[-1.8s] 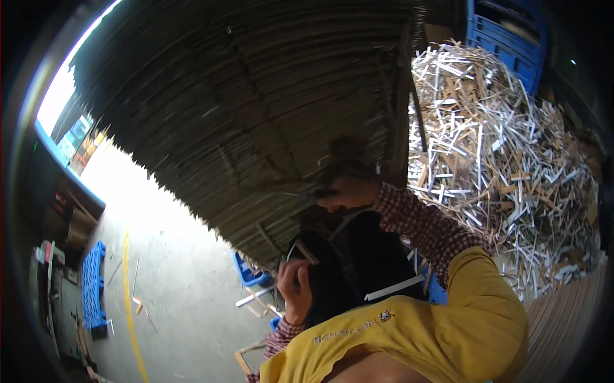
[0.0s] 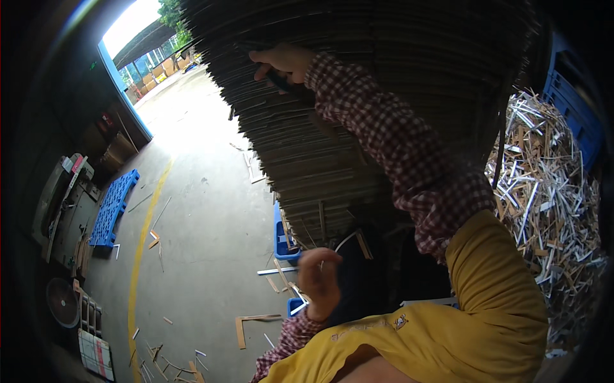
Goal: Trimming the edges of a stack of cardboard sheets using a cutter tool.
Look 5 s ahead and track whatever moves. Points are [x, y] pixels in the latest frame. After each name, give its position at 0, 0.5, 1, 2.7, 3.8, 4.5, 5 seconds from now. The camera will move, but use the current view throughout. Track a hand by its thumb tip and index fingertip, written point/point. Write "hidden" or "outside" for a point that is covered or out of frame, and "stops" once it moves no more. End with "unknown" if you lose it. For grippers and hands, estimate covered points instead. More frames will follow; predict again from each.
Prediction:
dark-handled cutter tool: [266, 69] [261, 84] [273, 203] [301, 214] [297, 203] [353, 48] [299, 70]
left hand: [332, 261]/[329, 256] [364, 269]/[363, 265] [366, 269]/[367, 266] [364, 270]/[365, 267] [366, 269]/[367, 266] [364, 269]/[366, 267] [362, 271]/[363, 268]
right hand: [246, 60]/[256, 80] [268, 97]/[272, 114] [278, 192]/[288, 189] [293, 209]/[298, 206] [288, 192]/[299, 177] [345, 38]/[342, 57] [303, 80]/[314, 99]

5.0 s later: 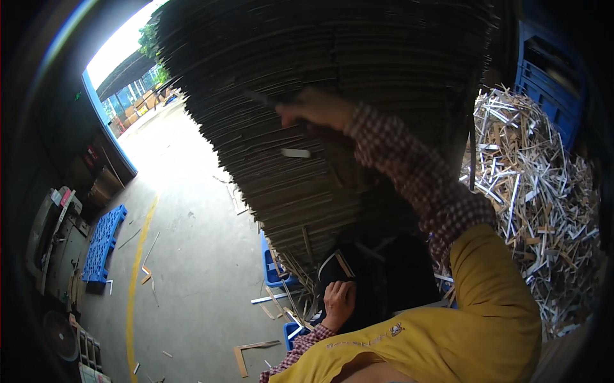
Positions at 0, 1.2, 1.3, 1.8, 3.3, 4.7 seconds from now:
dark-handled cutter tool: [272, 101] [224, 80] [225, 76] [224, 131] [232, 124] [295, 193]
right hand: [276, 112]/[288, 128] [217, 81]/[230, 98] [216, 69]/[227, 86] [225, 141]/[243, 150] [235, 138]/[244, 148] [302, 187]/[314, 186]

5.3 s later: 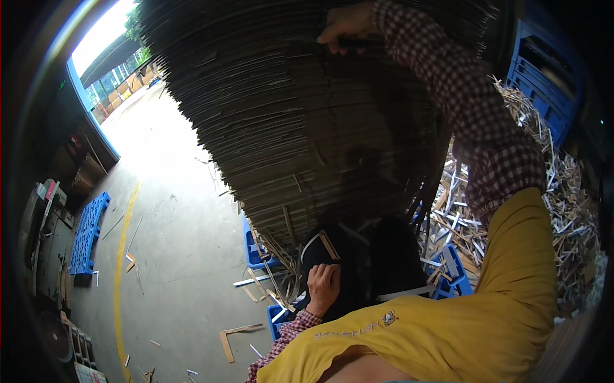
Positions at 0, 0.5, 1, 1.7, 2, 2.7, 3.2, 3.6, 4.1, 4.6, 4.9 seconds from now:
dark-handled cutter tool: [343, 46] [294, 195] [217, 76] [219, 81] [204, 97] [231, 59] [262, 209] [284, 101] [306, 75] [293, 224] [239, 127]
L-shaped white and brown cardboard strip: [321, 233] [321, 233] [321, 233] [321, 233] [321, 233] [321, 233] [321, 233] [321, 233] [321, 238] [309, 248] [307, 249]
left hand: [337, 271]/[337, 268] [336, 270]/[336, 268] [336, 270]/[336, 268] [338, 270]/[337, 267] [337, 270]/[336, 267] [337, 269]/[337, 266] [325, 267]/[321, 260] [279, 216]/[269, 201] [321, 245]/[316, 232] [335, 257]/[333, 246] [336, 258]/[336, 250]
right hand: [314, 38]/[337, 49] [294, 199]/[307, 191] [204, 73]/[218, 80] [209, 84]/[223, 98] [202, 108]/[214, 123] [218, 55]/[245, 66] [259, 214]/[271, 211] [286, 107]/[292, 120] [301, 68]/[308, 87] [296, 224]/[309, 221] [242, 135]/[253, 146]

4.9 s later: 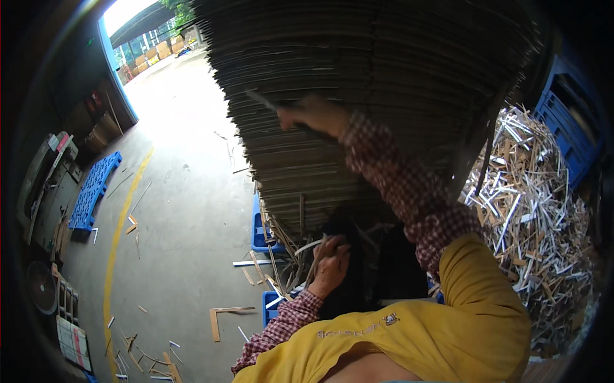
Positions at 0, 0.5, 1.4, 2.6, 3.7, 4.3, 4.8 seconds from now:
dark-handled cutter tool: [274, 107] [250, 173] [255, 166] [346, 211] [302, 221] [244, 126] [269, 82]
right hand: [277, 116]/[284, 129] [249, 169]/[263, 171] [248, 168]/[264, 175] [341, 213]/[343, 205] [296, 203]/[303, 197] [246, 136]/[259, 142] [262, 71]/[264, 88]

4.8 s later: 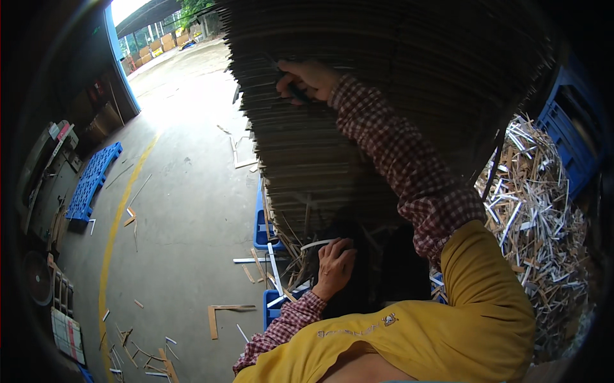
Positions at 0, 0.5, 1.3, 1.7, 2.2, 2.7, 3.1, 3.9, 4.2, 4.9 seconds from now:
dark-handled cutter tool: [284, 77] [320, 101] [326, 217] [359, 100] [351, 116] [331, 122] [336, 219] [244, 194] [296, 123] [319, 225]
L-shaped white and brown cardboard strip: [326, 241] [326, 241] [334, 246] [340, 246] [340, 245] [333, 246] [335, 246] [324, 246] [332, 245] [336, 246]
left hand: [353, 258]/[355, 250] [349, 258]/[352, 251] [349, 265]/[352, 259] [350, 263]/[352, 258] [348, 264]/[351, 259] [345, 263]/[348, 258] [349, 263]/[352, 257] [346, 267]/[348, 261] [350, 263]/[352, 257] [352, 267]/[353, 261]
right hand: [278, 65]/[278, 83] [315, 106]/[320, 124] [315, 215]/[317, 215] [356, 93]/[354, 112] [354, 128]/[350, 133] [324, 132]/[324, 149] [335, 229]/[333, 224] [248, 201]/[257, 208] [295, 125]/[297, 142] [318, 224]/[321, 230]

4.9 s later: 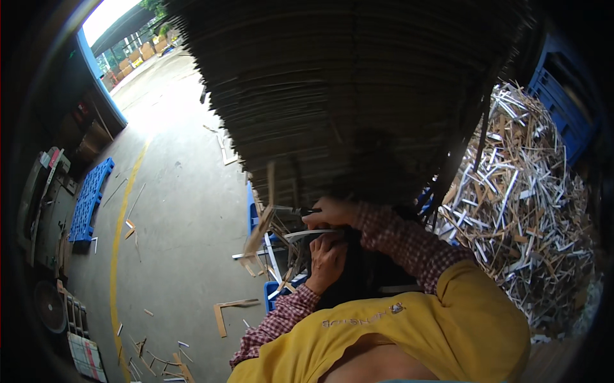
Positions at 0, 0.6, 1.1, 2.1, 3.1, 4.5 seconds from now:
dark-handled cutter tool: [305, 212] [283, 104] [278, 134] [273, 182] [272, 188] [338, 114]
left hand: [344, 250]/[345, 245] [339, 240]/[339, 231] [343, 241]/[344, 234] [335, 244]/[335, 237] stops
right hand: [303, 211]/[308, 216] [280, 105]/[284, 121] [270, 141]/[275, 149] [275, 177]/[281, 184] [266, 193]/[276, 195] [331, 111]/[330, 125]

